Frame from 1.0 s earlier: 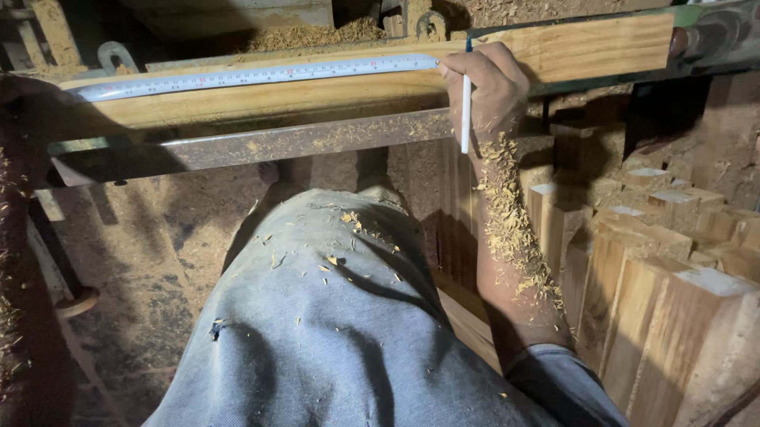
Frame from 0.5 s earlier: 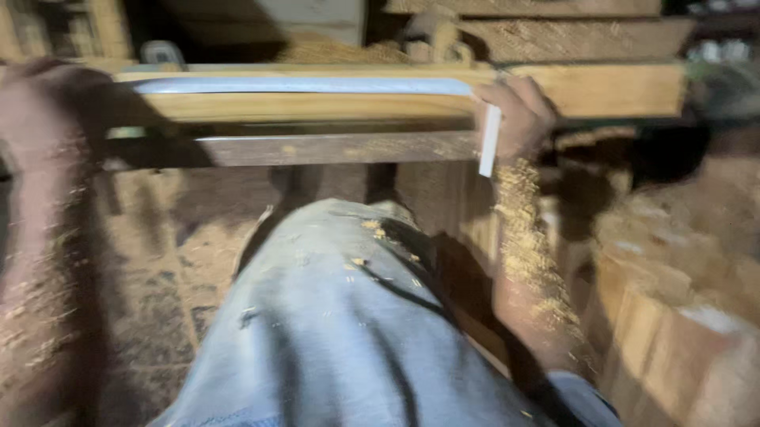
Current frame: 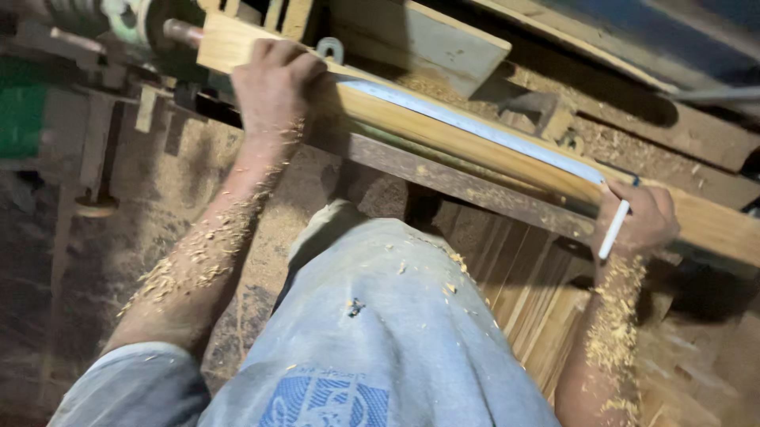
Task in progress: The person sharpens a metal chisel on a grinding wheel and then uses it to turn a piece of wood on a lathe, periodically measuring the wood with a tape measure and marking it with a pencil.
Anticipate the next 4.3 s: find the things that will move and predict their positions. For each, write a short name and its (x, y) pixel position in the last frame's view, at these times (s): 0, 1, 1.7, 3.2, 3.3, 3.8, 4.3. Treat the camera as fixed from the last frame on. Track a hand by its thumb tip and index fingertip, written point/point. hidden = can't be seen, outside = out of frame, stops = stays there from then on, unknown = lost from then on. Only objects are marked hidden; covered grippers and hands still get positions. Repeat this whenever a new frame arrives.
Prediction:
steel tape measure: (454, 119) (413, 109) (409, 106) stops
left hand: (317, 73)/(318, 64) (279, 72)/(275, 59) (266, 65)/(271, 59) (282, 72)/(276, 58) (280, 71)/(274, 57) (276, 73)/(273, 61) (274, 71)/(272, 61)

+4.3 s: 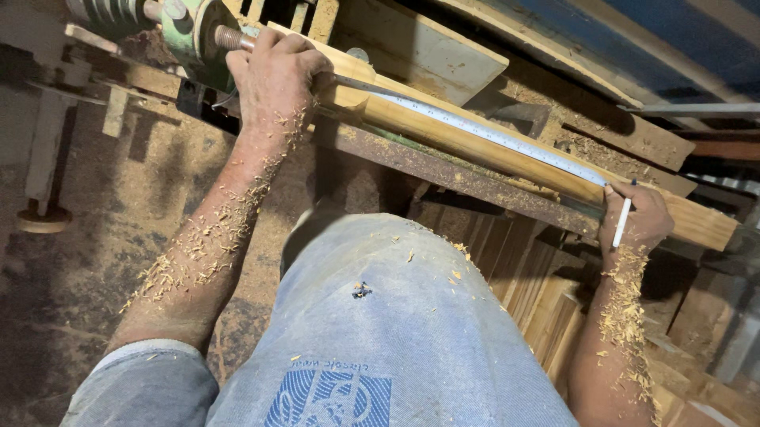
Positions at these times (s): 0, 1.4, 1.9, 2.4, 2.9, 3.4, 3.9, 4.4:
steel tape measure: (451, 120) (454, 123) (459, 123) (457, 124) (452, 125) (428, 123) stops
white marking pen: (623, 216) (627, 218) (643, 233) (587, 234) (574, 220) (562, 214) (547, 200) (544, 196)
left hand: (323, 84)/(325, 74) (318, 85)/(320, 72) (312, 78)/(315, 71) (310, 82)/(314, 72) (301, 75)/(306, 69) (281, 87)/(285, 75) (288, 84)/(285, 78) (287, 82)/(283, 76)
right hand: (613, 194)/(615, 186) (616, 196)/(625, 185) (636, 202)/(644, 189) (562, 202)/(569, 198) (554, 190)/(559, 184) (543, 186)/(548, 182) (527, 177)/(532, 171) (525, 175)/(529, 170)

